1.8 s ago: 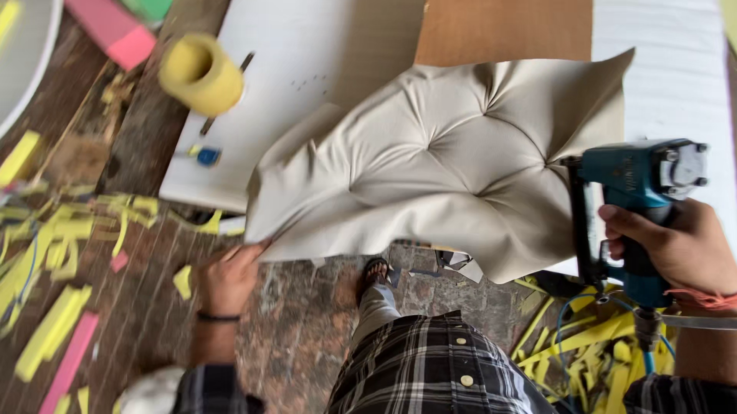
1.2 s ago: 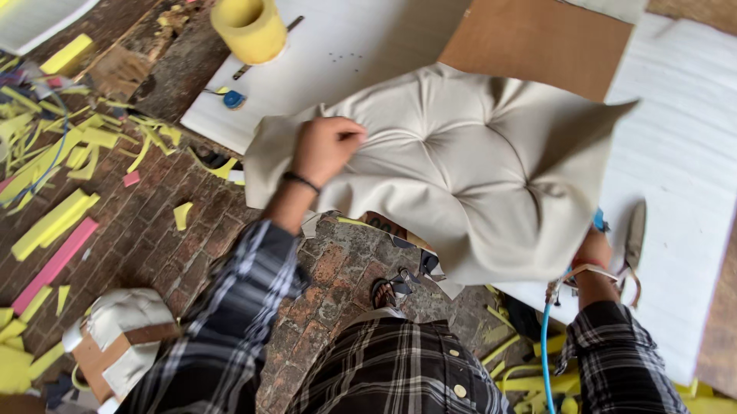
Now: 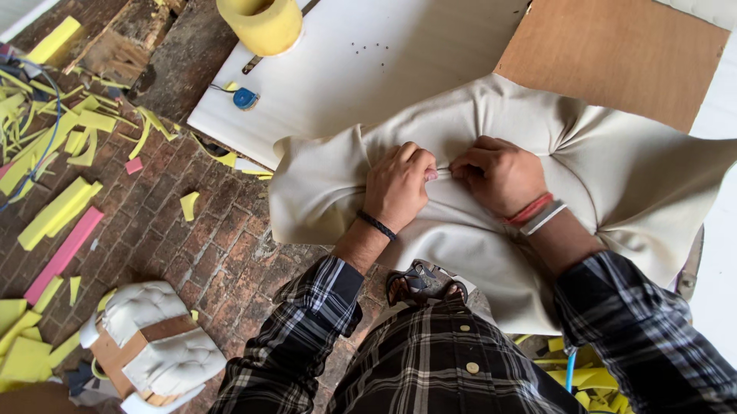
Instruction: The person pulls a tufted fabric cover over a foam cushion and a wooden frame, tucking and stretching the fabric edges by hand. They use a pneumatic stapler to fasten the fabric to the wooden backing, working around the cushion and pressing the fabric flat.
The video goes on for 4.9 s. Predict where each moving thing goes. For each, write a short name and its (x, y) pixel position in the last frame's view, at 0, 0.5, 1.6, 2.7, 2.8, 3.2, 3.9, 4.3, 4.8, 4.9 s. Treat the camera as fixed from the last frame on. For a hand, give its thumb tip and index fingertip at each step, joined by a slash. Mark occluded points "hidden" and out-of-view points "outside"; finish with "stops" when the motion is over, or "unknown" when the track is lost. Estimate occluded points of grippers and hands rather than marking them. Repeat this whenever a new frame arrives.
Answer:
wooden frame with cream tufted fabric cushion: (495, 195) (498, 192) (497, 186) (502, 191) (504, 196) (510, 194) (505, 240) stops
left hand: (427, 169)/(425, 170) (440, 170)/(430, 168) (392, 169)/(391, 173) (393, 172)/(388, 174) (395, 170)/(390, 169) (472, 179)/(477, 174) (477, 234)/(482, 225) (497, 229)/(496, 226) (504, 242)/(499, 232) (505, 239)/(499, 231)
right hand: (459, 171)/(459, 167) (468, 167)/(464, 161) (453, 165)/(454, 158) (495, 157)/(489, 146) (522, 173)/(515, 159) (521, 242)/(524, 232) (494, 253)/(503, 249) (500, 257)/(505, 257) (512, 266)/(518, 268) (508, 278)/(515, 278)

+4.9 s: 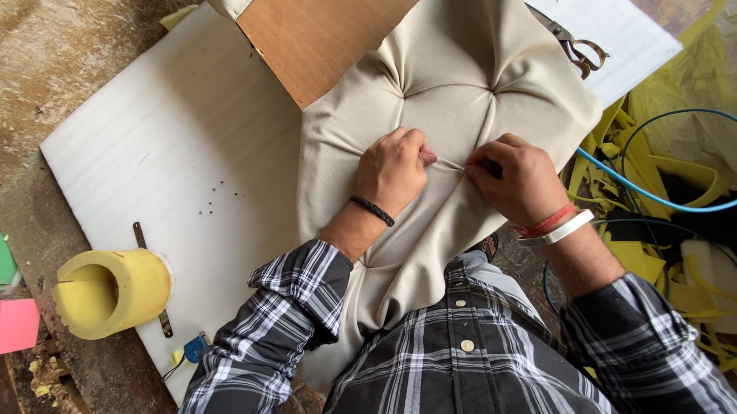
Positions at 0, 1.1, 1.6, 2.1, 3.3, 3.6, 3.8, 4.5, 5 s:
wooden frame with cream tufted fabric cushion: (432, 155) (428, 153) (428, 156) (427, 152) (396, 133) (355, 159) (288, 212) (273, 219) (273, 222)
left hand: (430, 152)/(420, 153) (413, 172)/(404, 164) (425, 163)/(420, 157) (441, 160)/(433, 164) (392, 152)/(369, 109) (412, 182)/(369, 155) (337, 213)/(304, 196) (348, 201)/(342, 188) (366, 187)/(357, 176)
right hand: (468, 167)/(471, 161) (443, 167)/(450, 163) (469, 164)/(471, 158) (457, 177)/(456, 168) (492, 66)/(478, 67) (458, 112)/(439, 114) (389, 206)/(385, 186) (371, 181)/(364, 184) (403, 182)/(413, 185)

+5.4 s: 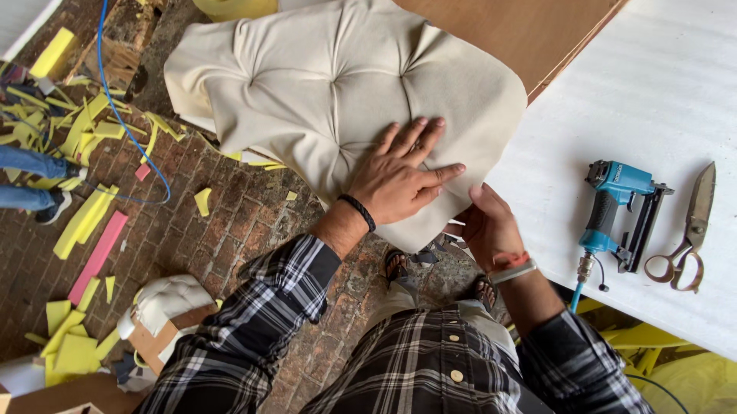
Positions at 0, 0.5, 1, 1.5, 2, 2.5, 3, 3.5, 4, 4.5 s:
blue pneumatic stapler: (617, 210) (617, 210) (617, 210) (601, 190) (551, 191) (462, 209) (448, 212) (520, 180) (545, 187) (545, 187)
wooden frame with cream tufted fabric cushion: (359, 106) (349, 96) (346, 93) stops
left hand: (439, 190)/(461, 167) (409, 159)/(399, 114) (411, 168)/(399, 111) (411, 162)/(397, 106) (411, 164)/(396, 105) (404, 170)/(414, 116) (411, 179)/(412, 120) (420, 175)/(401, 116) (430, 97)/(395, 58) (465, 102)/(444, 55)
right hand: (464, 192)/(457, 183) (417, 170)/(426, 149) (426, 163)/(427, 144) (557, 206)/(589, 180) (524, 198)/(549, 177) (461, 192)/(437, 190) (440, 192)/(432, 193) (499, 184)/(508, 171) (485, 64)/(492, 60) (460, 70)/(472, 84)

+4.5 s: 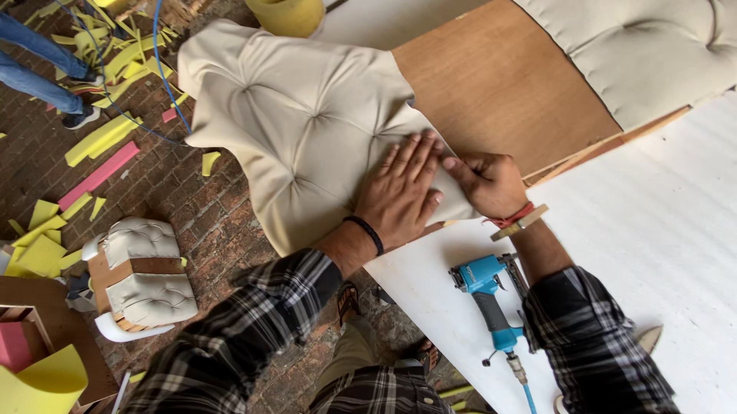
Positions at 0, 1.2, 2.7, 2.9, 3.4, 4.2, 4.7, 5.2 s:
blue pneumatic stapler: (493, 296) (495, 293) (543, 234) (523, 199) (517, 192) (448, 281) (428, 291) (422, 293)
left hand: (438, 194)/(435, 144) (462, 203)/(471, 154) (427, 207)/(436, 167) (438, 201)/(443, 165) (445, 199)/(448, 164) (425, 203)/(447, 163) (409, 198)/(439, 163) (403, 191)/(424, 163)
right hand: (446, 163)/(456, 177) (462, 303)/(494, 287) (516, 237)/(536, 229) (504, 200)/(513, 199) (514, 201)/(537, 213) (467, 260)/(446, 245) (439, 253)/(427, 255) (425, 261)/(409, 267)

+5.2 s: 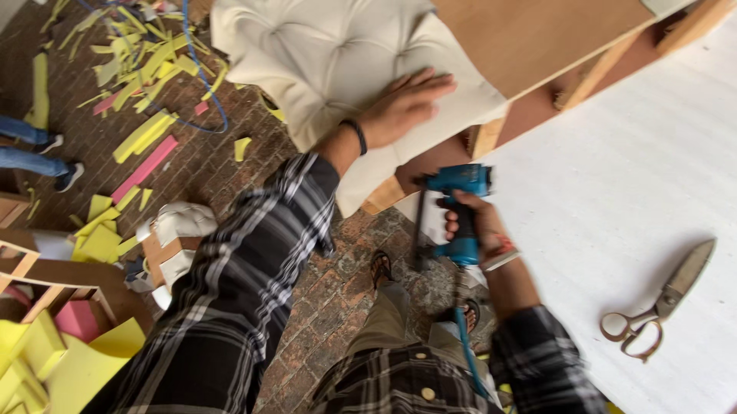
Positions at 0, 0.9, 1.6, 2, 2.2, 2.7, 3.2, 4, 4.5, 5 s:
blue pneumatic stapler: (455, 212) (500, 218) (511, 217) (463, 238) (421, 235) (401, 244) (395, 244) (445, 218) (503, 220) (559, 149)
left hand: (431, 116)/(451, 88) (388, 159)/(402, 119) (383, 197)/(408, 149) (377, 193)/(401, 146) (374, 194)/(400, 146) (361, 195)/(400, 144) (349, 186)/(399, 142) (344, 184)/(395, 145) (347, 183)/(391, 135) (390, 193)/(375, 131)
right hand: (457, 190)/(440, 200) (371, 204)/(367, 182) (482, 223)/(530, 196) (453, 235)/(462, 220) (419, 244)/(422, 220) (394, 249)/(400, 232) (388, 253)/(391, 244) (448, 210)/(428, 206) (484, 218)/(502, 202) (541, 182)/(567, 134)

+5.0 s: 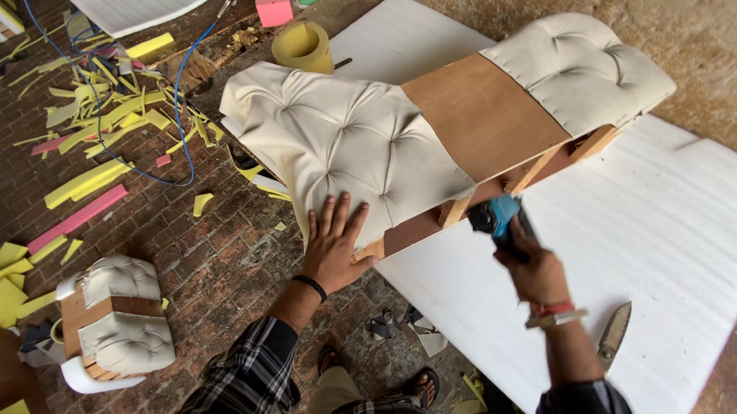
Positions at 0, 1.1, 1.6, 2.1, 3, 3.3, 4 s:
blue pneumatic stapler: (508, 229) (484, 165) stops
wooden frame with cream tufted fabric cushion: (359, 149) (371, 181) (340, 176) (342, 171) (338, 176) stops
left hand: (372, 258)/(364, 204) (397, 161)/(385, 120) (360, 157)/(360, 141) (379, 174)/(377, 169) (388, 180)/(387, 174) (388, 189)/(387, 176) (388, 190)/(390, 174)
right hand: (496, 254)/(512, 218) (519, 190)/(516, 193) (464, 246)/(461, 248) (393, 160)/(408, 170) (415, 172)/(406, 163) (405, 170)/(409, 164) (401, 165)/(410, 151)

